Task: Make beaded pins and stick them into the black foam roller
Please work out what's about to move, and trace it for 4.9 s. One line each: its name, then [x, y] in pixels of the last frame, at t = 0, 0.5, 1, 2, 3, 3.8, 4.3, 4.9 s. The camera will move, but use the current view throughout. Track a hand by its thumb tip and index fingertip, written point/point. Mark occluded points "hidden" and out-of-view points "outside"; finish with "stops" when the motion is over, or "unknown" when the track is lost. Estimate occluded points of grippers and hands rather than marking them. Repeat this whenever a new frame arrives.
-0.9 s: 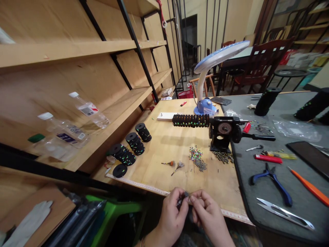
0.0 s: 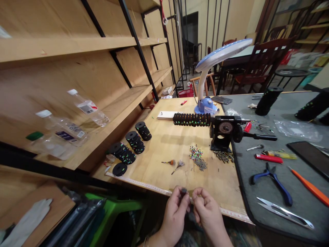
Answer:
dark grey bunch of small pins with pale stem: [183, 192] [183, 192] [187, 195] [186, 195] [182, 185] [172, 176] [183, 184] [186, 189]
left hand: [189, 194]/[188, 198] [190, 193]/[187, 199] [194, 196]/[190, 204] [193, 199]/[190, 202] [188, 186]/[188, 190] [179, 176]/[179, 179] [195, 186]/[191, 192] [194, 189]/[194, 194]
right hand: [193, 191]/[193, 199] [190, 195]/[191, 201] [197, 188]/[198, 195] [197, 190]/[198, 198] [193, 201]/[196, 208] [201, 194]/[202, 204] [200, 194]/[200, 204] [196, 188]/[191, 186]

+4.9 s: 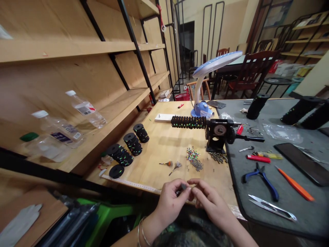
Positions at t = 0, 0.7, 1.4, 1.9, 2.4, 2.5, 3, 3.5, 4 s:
dark grey bunch of small pins with pale stem: [184, 187] [159, 165] [154, 160] stops
silver bunch of small pins with dark stem: [177, 166] [177, 166] [177, 165] [166, 179] [185, 194] [186, 194] [187, 194] [184, 196] [180, 193]
left hand: [191, 188]/[191, 193] [163, 164]/[165, 166] [174, 169]/[177, 163] [165, 183]/[167, 181] [189, 197]/[187, 199] [190, 197]/[188, 199] [191, 197]/[186, 203] [194, 199]/[189, 201] [190, 196]/[185, 200]
right hand: [193, 187]/[188, 186] [195, 188]/[195, 197] [197, 189]/[195, 197] [197, 189]/[195, 196] [194, 193]/[193, 199] [193, 193]/[192, 200] [190, 195]/[190, 199] [191, 195]/[191, 201] [193, 196]/[193, 204]

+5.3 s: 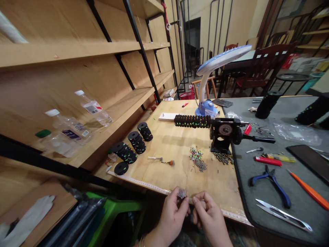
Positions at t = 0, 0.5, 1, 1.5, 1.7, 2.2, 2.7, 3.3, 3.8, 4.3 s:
silver bunch of small pins with dark stem: [182, 195] [183, 195] [184, 195] [189, 200] [188, 199] [185, 196] [180, 197] [166, 191] [151, 186] [169, 198]
left hand: [190, 196]/[186, 202] [192, 196]/[188, 202] [194, 198]/[190, 203] [193, 203]/[190, 210] [195, 203]/[190, 208] [195, 202]/[188, 205] [194, 201]/[189, 203] [179, 199]/[176, 201] [161, 200]/[163, 198] [184, 211]/[179, 211]
right hand: [194, 196]/[194, 204] [193, 194]/[192, 201] [194, 191]/[195, 199] [195, 191]/[196, 200] [196, 190]/[197, 197] [197, 189]/[198, 197] [193, 195]/[193, 201] [187, 194]/[188, 202] [193, 170]/[189, 173] [197, 189]/[189, 178]

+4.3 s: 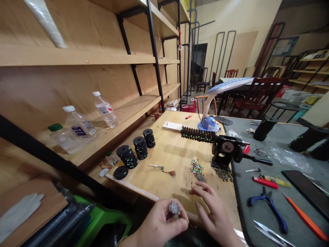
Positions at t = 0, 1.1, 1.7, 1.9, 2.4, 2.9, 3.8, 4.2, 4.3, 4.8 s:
silver bunch of small pins with dark stem: [174, 208] [170, 184] stops
silver thread snips: [272, 235] [272, 235] [272, 235] [272, 235] [268, 230] [227, 245] [224, 242] [244, 244] [244, 241] [223, 230]
left hand: [190, 223]/[184, 223] [170, 186]/[172, 182] [213, 216]/[210, 222] [213, 220]/[210, 228] [207, 224]/[211, 232] [207, 218]/[204, 226] [211, 233]/[210, 243] [201, 214]/[199, 222] [198, 207]/[195, 214] [190, 196]/[186, 203]
right hand: [199, 203]/[192, 190] [198, 207]/[197, 212] [216, 213]/[214, 218] [235, 218]/[230, 219] [278, 244]/[271, 238] [232, 239]/[219, 246] [228, 238]/outside outside [244, 244]/[235, 243] [225, 239]/[221, 230]

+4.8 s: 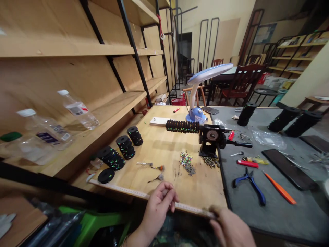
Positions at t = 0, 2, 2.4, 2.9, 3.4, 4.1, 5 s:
silver thread snips: [211, 213] [211, 200] stops
left hand: [176, 189]/[173, 195] [154, 196]/[155, 202] [129, 189]/[130, 194] [150, 218]/[155, 202] [151, 219]/[155, 199] [151, 220]/[155, 200] [153, 218]/[156, 200]

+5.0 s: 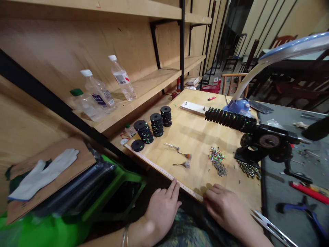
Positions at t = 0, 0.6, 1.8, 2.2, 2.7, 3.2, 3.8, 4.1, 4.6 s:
left hand: [175, 199]/[179, 184] [176, 197]/[179, 184] [206, 202]/[206, 208] [204, 199]/[202, 204] [203, 197]/[202, 202] [203, 197]/[203, 202] [204, 195]/[203, 201] [202, 192]/[201, 197] [204, 192]/[203, 198]
right hand: [209, 199]/[208, 207] [211, 201]/[208, 206] [212, 204]/[211, 209] [214, 202]/[212, 207] [213, 200]/[214, 207] [213, 200]/[216, 207] [212, 200]/[210, 203] [217, 198]/[215, 201] [217, 197]/[215, 202]

